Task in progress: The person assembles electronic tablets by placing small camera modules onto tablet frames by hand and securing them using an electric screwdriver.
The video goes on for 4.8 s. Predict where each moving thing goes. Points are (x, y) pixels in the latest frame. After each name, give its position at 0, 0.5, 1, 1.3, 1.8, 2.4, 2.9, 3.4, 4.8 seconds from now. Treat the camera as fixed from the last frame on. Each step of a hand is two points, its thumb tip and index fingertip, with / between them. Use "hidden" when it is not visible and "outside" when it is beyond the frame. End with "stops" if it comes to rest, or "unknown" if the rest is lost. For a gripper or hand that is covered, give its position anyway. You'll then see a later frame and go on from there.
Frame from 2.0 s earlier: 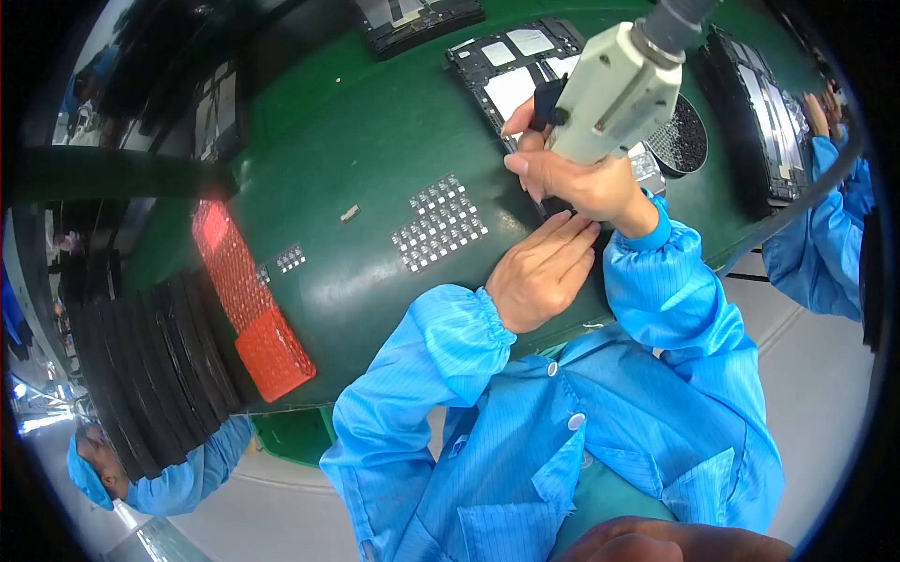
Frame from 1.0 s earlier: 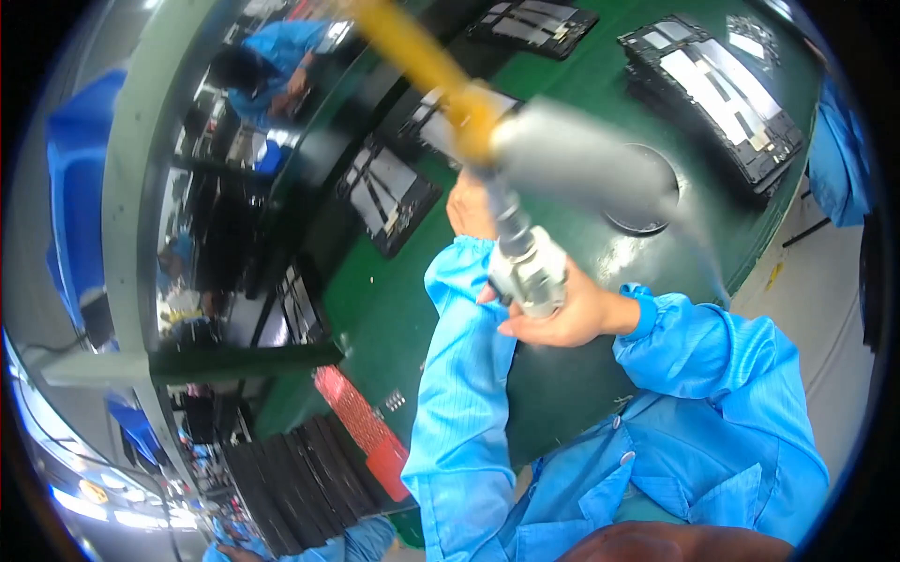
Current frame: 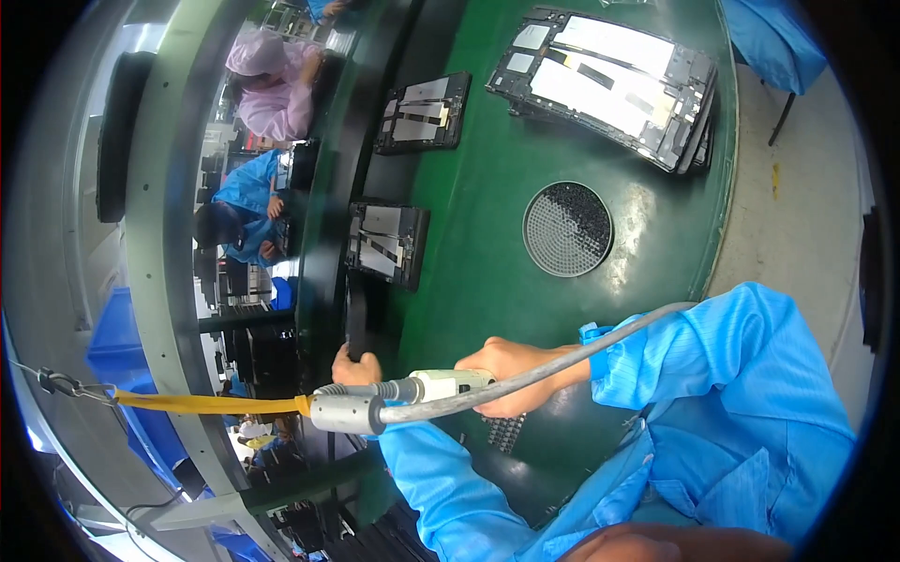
electric screwdriver: (450, 386) (468, 244) (500, 186) (502, 184) (531, 166) (507, 243) (508, 267) (505, 275) (461, 355)
black tablet frame: (359, 312) (462, 378) (534, 342) (532, 335) (522, 325) stops
clear sheet of camera modules: (506, 431) (506, 431) (506, 431) (506, 431) (506, 431) (512, 410) (510, 406) (494, 416) (494, 416)
left hand: (362, 356)/(346, 345) (469, 428)/(449, 417) (606, 401)/(579, 386) (606, 399)/(578, 385) (598, 387)/(564, 372) (503, 417)/(478, 412) (487, 409)/(479, 407) (533, 398)/(527, 390) (552, 397)/(537, 387)
right hand: (483, 402)/(479, 397) (470, 323)/(457, 301) (501, 254)/(481, 228) (503, 252)/(480, 225) (514, 236)/(491, 206) (491, 310)/(456, 274) (492, 337)/(463, 305) (489, 339)/(461, 311) (471, 414)/(447, 394)

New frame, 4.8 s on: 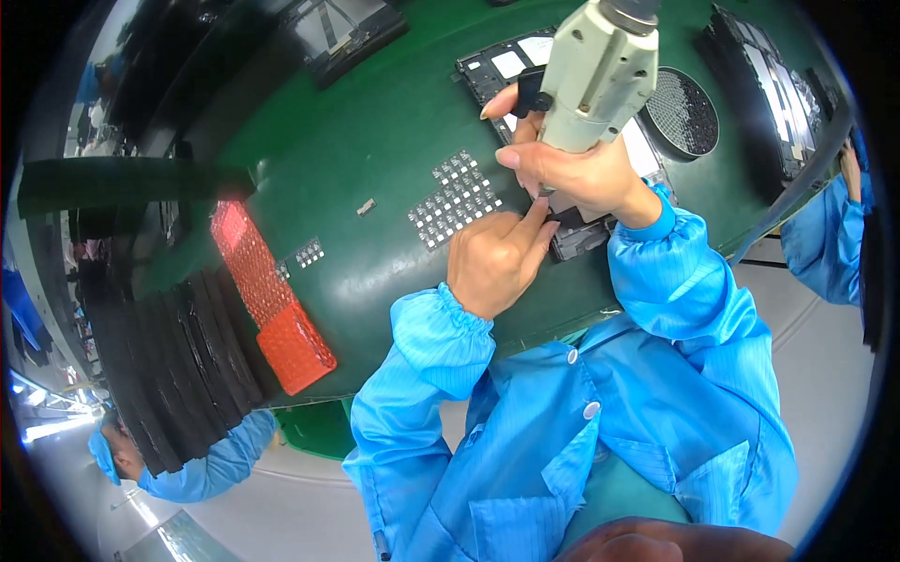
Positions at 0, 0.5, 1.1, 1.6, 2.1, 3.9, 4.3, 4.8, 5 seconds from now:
electric screwdriver: (598, 77) (612, 104) (766, 60) (723, 58) (712, 56) (635, 65) (636, 83) (749, 68) (700, 100)
black tablet frame: (562, 140) (562, 140) (562, 140) (562, 140) (562, 140) (562, 140) (562, 140) (563, 99) (560, 44)
left hand: (548, 229)/(542, 204) (550, 229)/(548, 208) (542, 232)/(542, 206) (520, 234)/(525, 206) (522, 236)/(524, 210) (582, 232)/(580, 200) (582, 232)/(577, 201) (584, 223)/(590, 191) (534, 150)/(540, 117)
right hand: (503, 156)/(489, 107) (506, 174)/(500, 139) (690, 68)/(683, 35) (666, 72)/(664, 43) (666, 73)/(665, 43) (543, 131)/(532, 90) (537, 149)/(529, 109) (648, 107)/(625, 45) (608, 159)/(592, 98)

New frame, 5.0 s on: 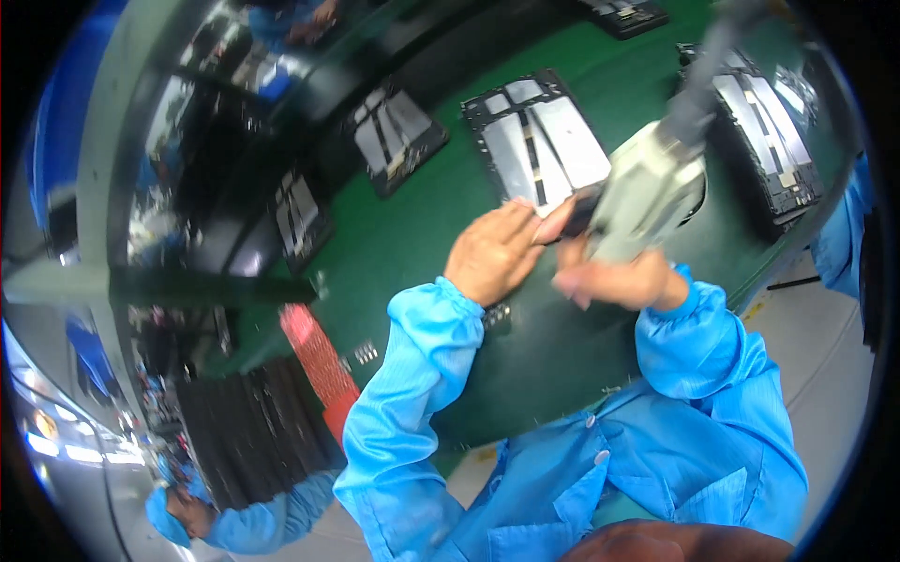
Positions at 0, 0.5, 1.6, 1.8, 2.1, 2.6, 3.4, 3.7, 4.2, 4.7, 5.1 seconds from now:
electric screwdriver: (644, 194) (517, 262) (627, 112) (667, 96) (629, 135) (704, 97) (682, 115) (655, 118) (658, 120) (702, 121) (702, 123)
black tablet frame: (541, 148) (368, 139) stops
black tablet frame: (394, 136) (394, 136) (503, 224) (581, 250) (580, 254) (571, 231) (572, 221) (572, 227) (559, 231) (544, 236) (544, 236)
clear sheet of camera modules: (495, 315) (495, 315) (495, 315) (495, 315) (495, 315) (495, 315) (495, 315) (495, 315) (495, 315) (495, 315) (479, 306)
left hand: (533, 254)/(534, 224) (445, 146)/(432, 113) (437, 297)/(447, 257) (558, 356)/(562, 326) (584, 362)/(593, 329) (578, 339)/(575, 299) (662, 295)/(666, 273) (583, 332)/(586, 306) (583, 328)/(593, 311) (458, 303)/(436, 286) (467, 293)/(450, 278)
right hand: (561, 278)/(545, 227) (524, 305)/(517, 276) (600, 167)/(594, 135) (621, 142)/(614, 112) (600, 181)/(593, 150) (655, 132)/(656, 115) (637, 158)/(636, 140) (627, 164)/(617, 139) (622, 166)/(613, 141) (639, 162)/(629, 124) (642, 163)/(631, 125)

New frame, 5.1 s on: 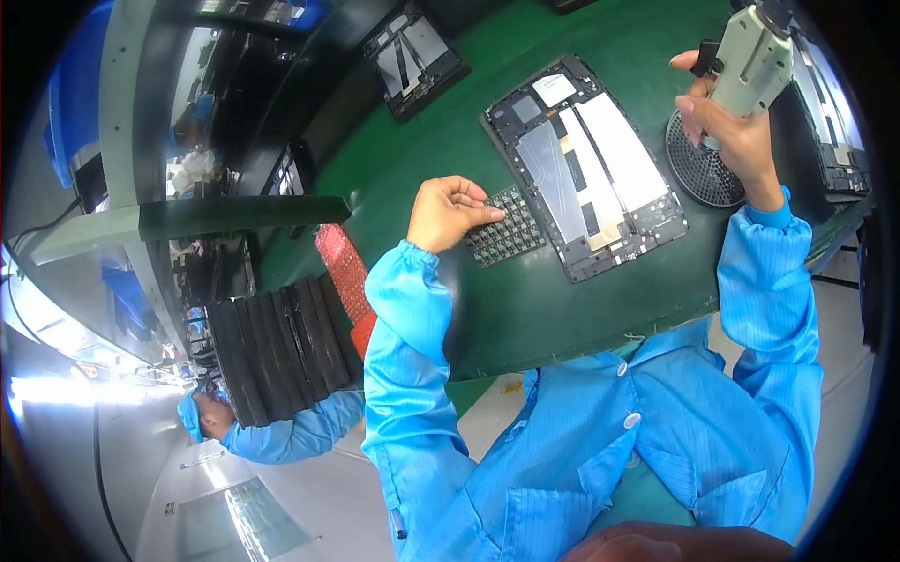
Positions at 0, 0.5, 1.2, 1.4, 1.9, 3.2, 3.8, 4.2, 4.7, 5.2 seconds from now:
electric screwdriver: (751, 67) (757, 80) (583, 143) (582, 145) (576, 146) (724, 59) (709, 59) (609, 107) (559, 125) (563, 136)
clear sheet of camera modules: (506, 229) (505, 213) (474, 230) (474, 230) (474, 230) (500, 239) (497, 220) (460, 229) stops
left hand: (497, 216)/(482, 200) (505, 224)/(498, 218) (558, 224)/(553, 214) (557, 226)/(551, 218) (562, 223)/(555, 219) (495, 213)/(482, 205) (502, 234)/(492, 237) (495, 216)/(489, 209) (472, 219)/(470, 213) (455, 225)/(459, 212)
right hand: (683, 98)/(673, 57) (677, 121)/(663, 71) (518, 221)/(501, 184) (516, 222)/(498, 184) (517, 221)/(501, 185) (657, 92)/(653, 63) (649, 99)/(646, 73) (527, 179)/(516, 143) (505, 200)/(492, 170) (509, 210)/(499, 182)

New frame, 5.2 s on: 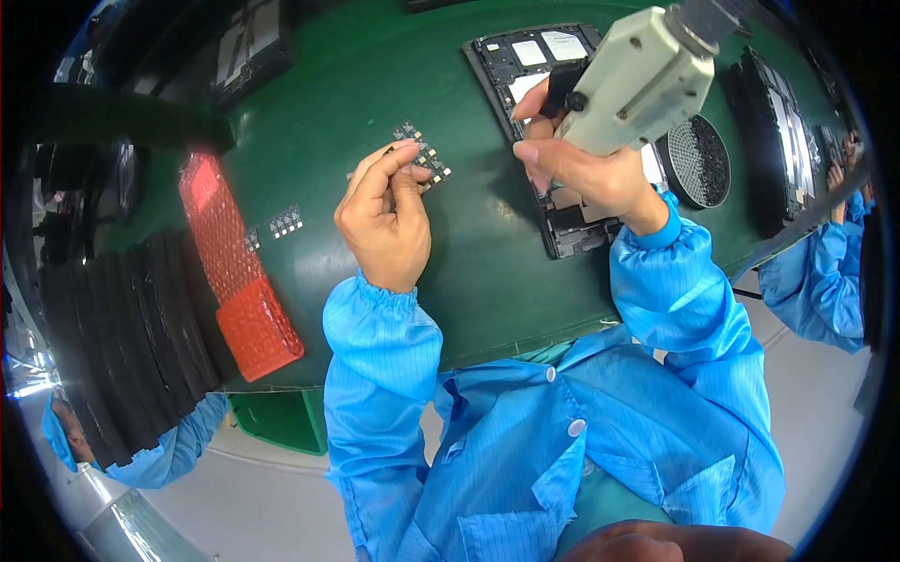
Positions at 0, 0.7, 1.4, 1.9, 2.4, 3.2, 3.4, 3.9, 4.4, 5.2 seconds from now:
electric screwdriver: (640, 87) (722, 141) (668, 135) (577, 141) (558, 111) (765, 106) (751, 98) (740, 95) (783, 121) (655, 103)
black tablet frame: (555, 133) (578, 126) outside outside stops
black tablet frame: outside outside outside outside outside (566, 150) (574, 138) (557, 137) stops
left hand: (403, 162)/(412, 146) (560, 255)/(572, 207) (543, 30)/(539, 20) (363, 30)/outside outside (559, 280)/(581, 230) (574, 260)/(595, 236) (479, 206)/(474, 184) (525, 216)/(518, 208) (524, 195)/(517, 186)
right hand: (523, 149)/(519, 110) (664, 143)/(640, 86) (585, 195)/(568, 135) (525, 202)/(518, 127) (547, 160)/(530, 88) (714, 102)/(715, 84) (701, 100)/(702, 81) (693, 103)/(693, 78) (714, 111)/(706, 68) (533, 172)/(528, 107)

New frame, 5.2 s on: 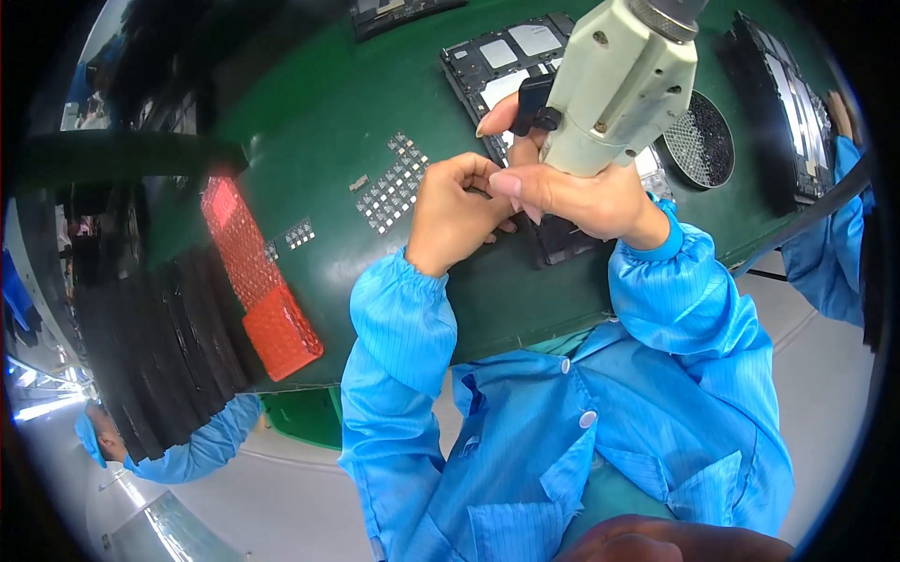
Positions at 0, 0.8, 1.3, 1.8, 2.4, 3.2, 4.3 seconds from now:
electric screwdriver: (619, 87) (651, 110) (768, 70) (720, 48) (681, 53) (619, 103) (687, 96)
black tablet frame: (537, 126) (537, 126) (537, 126) (537, 126) (537, 126) (537, 126) outside
clear sheet of camera modules: (392, 187) (410, 181) (401, 200) (396, 187) (396, 187) (396, 187) hidden
left hand: (516, 194)/(509, 186) (409, 155)/(381, 143) (406, 160)/(393, 152) (472, 217)/(458, 200) (522, 231)/(514, 213) (430, 197)/(434, 184) (416, 34)/(397, 22)
right hand: (500, 175)/(491, 113) (527, 180)/(515, 118) (699, 69)/(695, 37) (669, 60)/(666, 41) (557, 103)/(551, 51) (508, 166)/(497, 126) (612, 122)/(609, 62)

